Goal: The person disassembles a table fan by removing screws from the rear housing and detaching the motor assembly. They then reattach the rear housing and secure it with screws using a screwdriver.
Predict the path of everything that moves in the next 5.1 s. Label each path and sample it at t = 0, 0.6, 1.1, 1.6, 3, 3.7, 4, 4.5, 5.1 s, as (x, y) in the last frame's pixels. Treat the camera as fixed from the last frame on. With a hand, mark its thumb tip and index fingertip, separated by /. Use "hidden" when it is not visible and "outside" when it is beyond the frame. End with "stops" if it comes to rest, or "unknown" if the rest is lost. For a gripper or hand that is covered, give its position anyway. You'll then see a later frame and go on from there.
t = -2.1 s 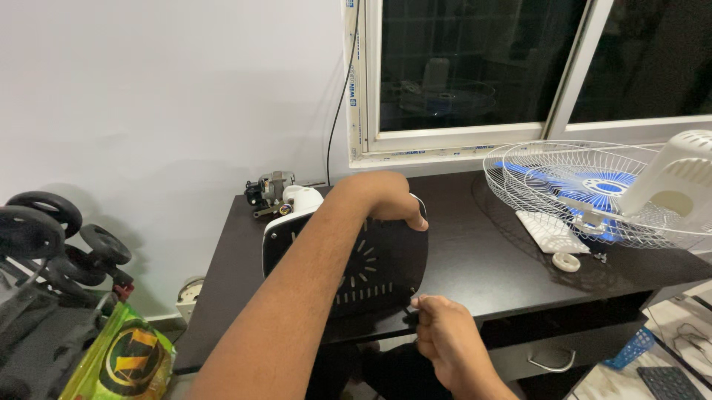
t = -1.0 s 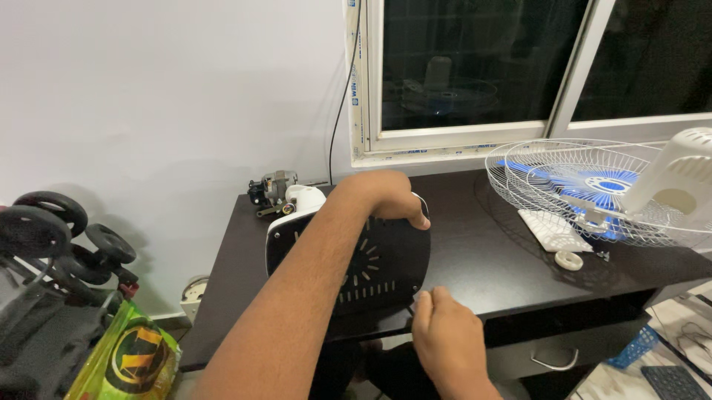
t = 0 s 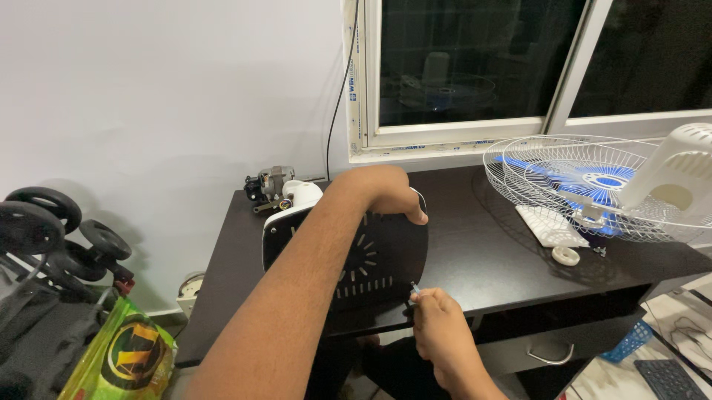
right hand: (421, 294)/(413, 305) (419, 290)/(419, 311) (415, 292)/(416, 311) (416, 294)/(410, 306) (424, 284)/(423, 305) (424, 284)/(417, 282) (432, 291)/(420, 284) (424, 294)/(426, 296) (419, 298)/(429, 307)

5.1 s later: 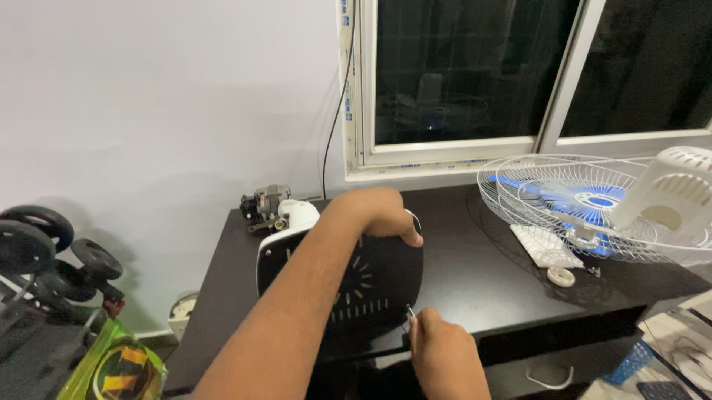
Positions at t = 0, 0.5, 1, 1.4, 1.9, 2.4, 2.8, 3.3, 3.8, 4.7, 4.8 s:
right hand: (414, 321)/(425, 330) (415, 321)/(420, 324) (416, 324)/(420, 323) (414, 326)/(418, 322) (414, 317)/(415, 318) (431, 314)/(413, 315) (418, 312)/(418, 307) (410, 310)/(420, 300) (415, 308)/(413, 310) (419, 312)/(414, 325) (418, 312)/(412, 325)

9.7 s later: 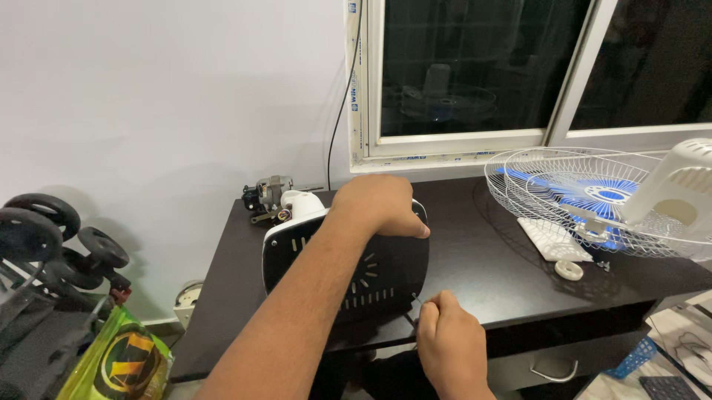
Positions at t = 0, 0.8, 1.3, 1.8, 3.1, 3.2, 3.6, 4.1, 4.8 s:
right hand: (433, 302)/(430, 312) (426, 303)/(425, 309) (427, 300)/(425, 306) (420, 305)/(424, 307) (427, 315)/(431, 307) (426, 314)/(431, 306) (425, 312)/(429, 308) (422, 312)/(428, 307) (422, 305)/(415, 309)

